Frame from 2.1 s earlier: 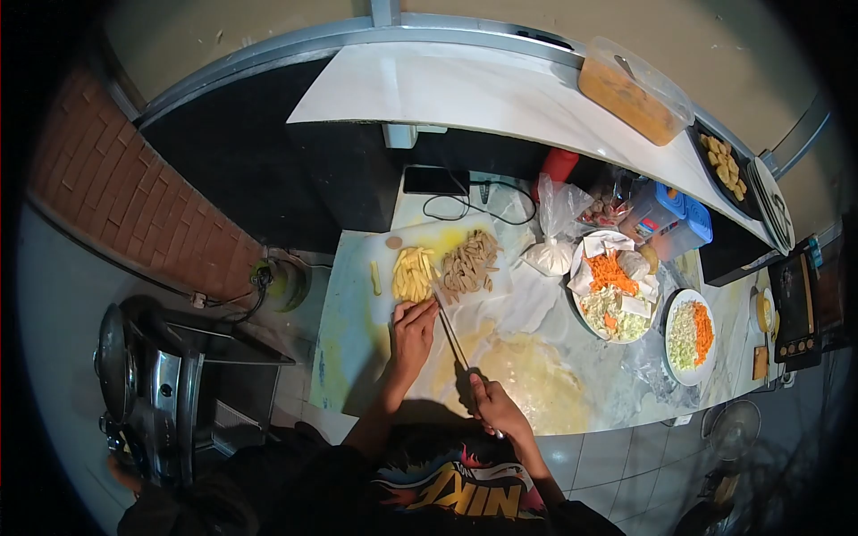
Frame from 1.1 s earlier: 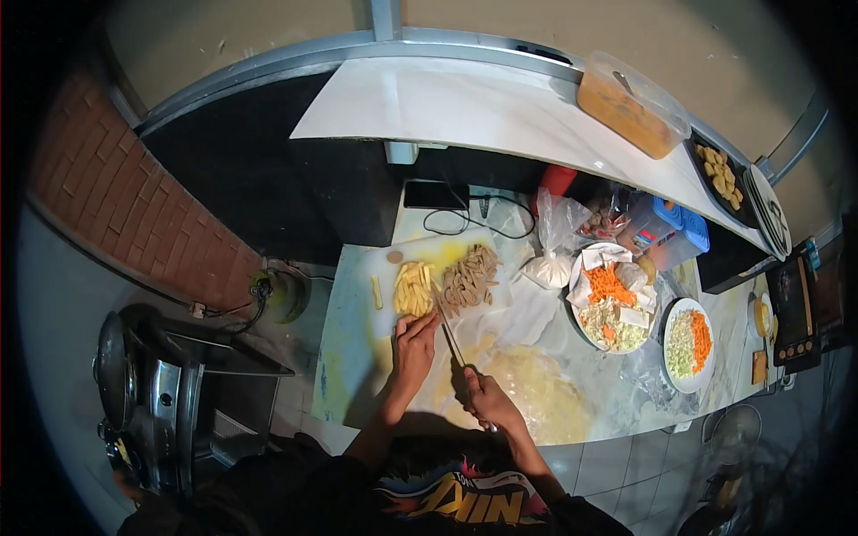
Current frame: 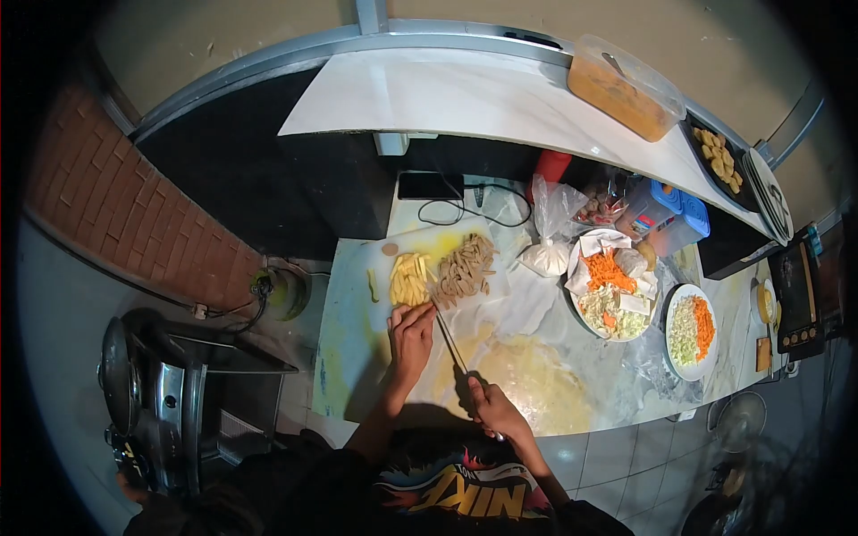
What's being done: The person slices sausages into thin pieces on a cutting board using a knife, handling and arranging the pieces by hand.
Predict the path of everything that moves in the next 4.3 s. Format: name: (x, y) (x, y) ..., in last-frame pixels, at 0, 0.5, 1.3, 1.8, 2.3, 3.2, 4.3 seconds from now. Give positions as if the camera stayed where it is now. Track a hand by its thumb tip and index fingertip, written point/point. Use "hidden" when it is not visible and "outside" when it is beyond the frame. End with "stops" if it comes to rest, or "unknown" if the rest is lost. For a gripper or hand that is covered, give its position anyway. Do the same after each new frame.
left hand: (431, 318)/(434, 309) (430, 319)/(434, 309) (430, 320)/(433, 309) (433, 318)/(434, 308) (436, 321)/(435, 313) (433, 316)/(434, 306) (392, 252)/(395, 242)
right hand: (469, 377)/(474, 409) (465, 377)/(469, 404) (461, 374)/(461, 401) (466, 383)/(468, 408) (469, 368)/(469, 391) (476, 361)/(477, 388) (471, 387)/(478, 418)

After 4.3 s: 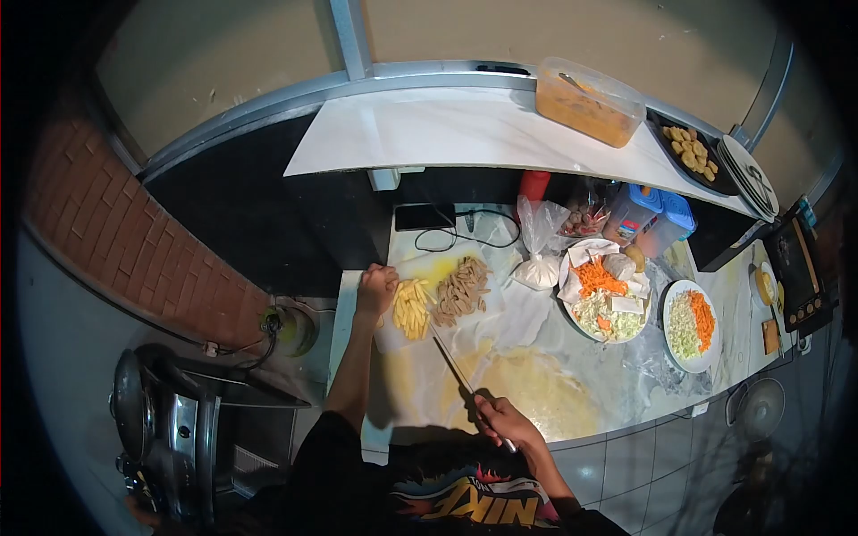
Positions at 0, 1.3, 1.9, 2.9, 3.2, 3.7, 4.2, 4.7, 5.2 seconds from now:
kitchen knife: (459, 375) (462, 374) (459, 363) (420, 369) (420, 369) (420, 366) (419, 365) (414, 359) (411, 359)
round brown sausage piece: hidden (402, 340) (419, 347) (393, 337) stops
left hand: (392, 280)/(395, 271) (395, 341)/(406, 337) (430, 351)/(415, 340) (394, 344)/(389, 330) stops
right hand: (474, 396)/(484, 426) (481, 396)/(483, 422) (479, 386)/(481, 415) (443, 390)/(455, 418) (443, 389)/(457, 417) (441, 388)/(456, 415) (439, 388)/(455, 415) (437, 381)/(454, 408) (432, 379)/(452, 406)

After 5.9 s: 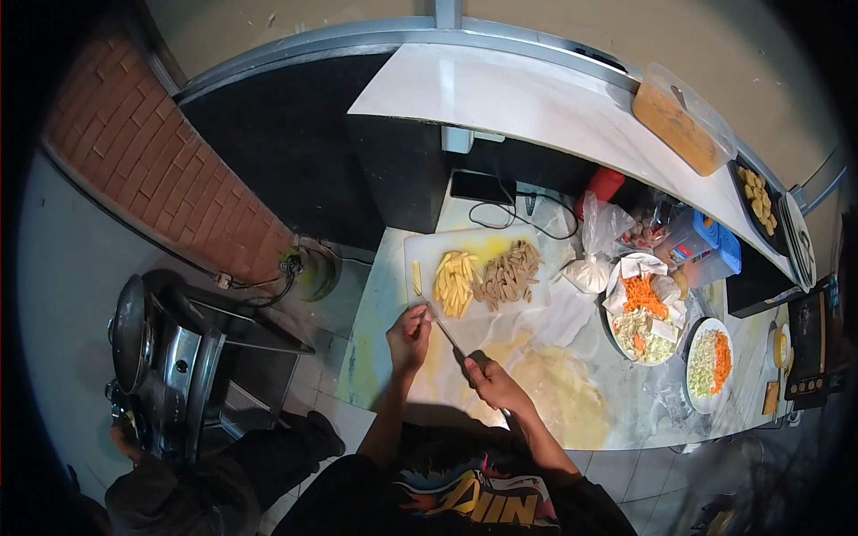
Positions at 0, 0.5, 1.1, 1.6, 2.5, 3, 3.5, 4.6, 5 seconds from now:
right hand: (465, 360)/(481, 392) (464, 359)/(479, 391) (465, 360)/(476, 381) (465, 360)/(473, 378) (462, 363)/(469, 377) (458, 362)/(465, 377) (454, 360)/(465, 377) (455, 355)/(464, 371) (452, 351)/(460, 371)

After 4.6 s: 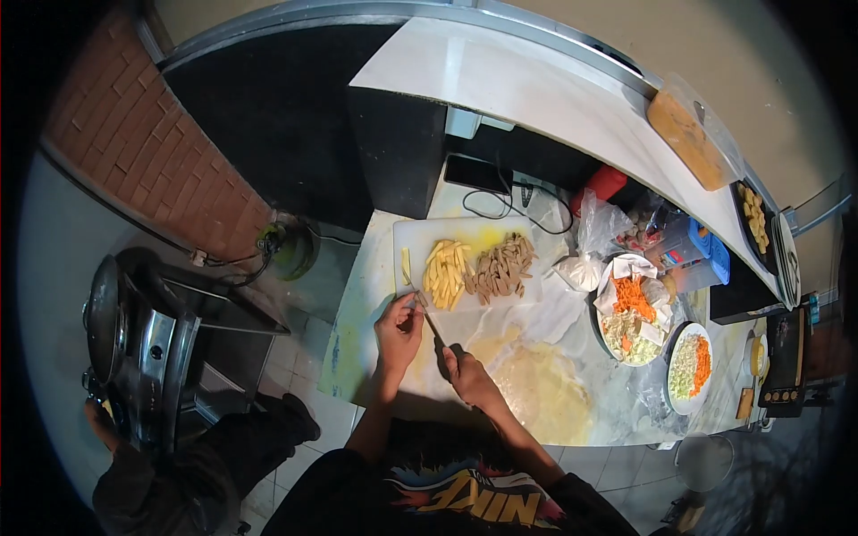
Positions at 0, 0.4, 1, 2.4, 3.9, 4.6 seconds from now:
kitchen knife: (434, 331) (432, 330) (433, 328) (432, 326) (467, 338) (506, 351)
round brown sausage piece: (417, 300) (417, 303) (417, 306) (421, 298) (404, 310) (463, 321)
left hand: (420, 309)/(412, 295) (420, 311)/(412, 293) (423, 311)/(414, 298) (418, 306)/(422, 294) (412, 319)/(408, 302) (464, 329)/(462, 314)
right hand: (445, 349)/(453, 365) (442, 346)/(448, 365) (442, 344)/(447, 360) (441, 344)/(447, 360) (475, 380)/(473, 388) (521, 397)/(524, 389)

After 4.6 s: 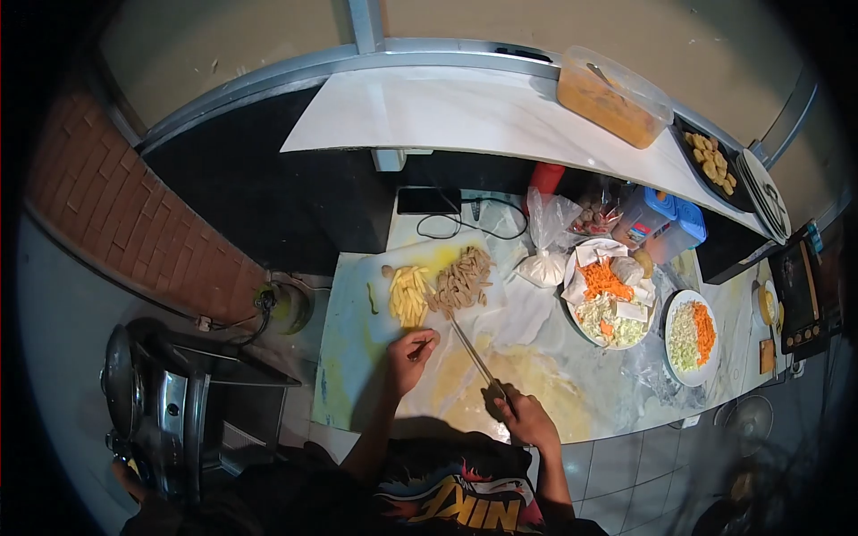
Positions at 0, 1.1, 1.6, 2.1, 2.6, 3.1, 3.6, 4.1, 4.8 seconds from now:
kitchen knife: (475, 358) (472, 337) (474, 329) (470, 331) (473, 353) (468, 352) (467, 351) (465, 347) (460, 345)
round brown sausage piece: (432, 338) (436, 338) (434, 314) (438, 310) (441, 315) (439, 316) stops
left hand: (433, 345)/(430, 332) (437, 346)/(436, 331) (434, 326)/(435, 312) (439, 326)/(435, 313) (442, 329)/(438, 316) (436, 328)/(437, 314) (437, 327)/(437, 319) (433, 326)/(425, 324) (395, 331)/(381, 310)
right hand: (497, 400)/(501, 392) (501, 364)/(503, 350) (504, 352)/(510, 344) (502, 368)/(506, 358) (506, 399)/(498, 364) (508, 411)/(493, 364) (503, 403)/(492, 364) (505, 410)/(491, 366) (498, 408)/(489, 366)

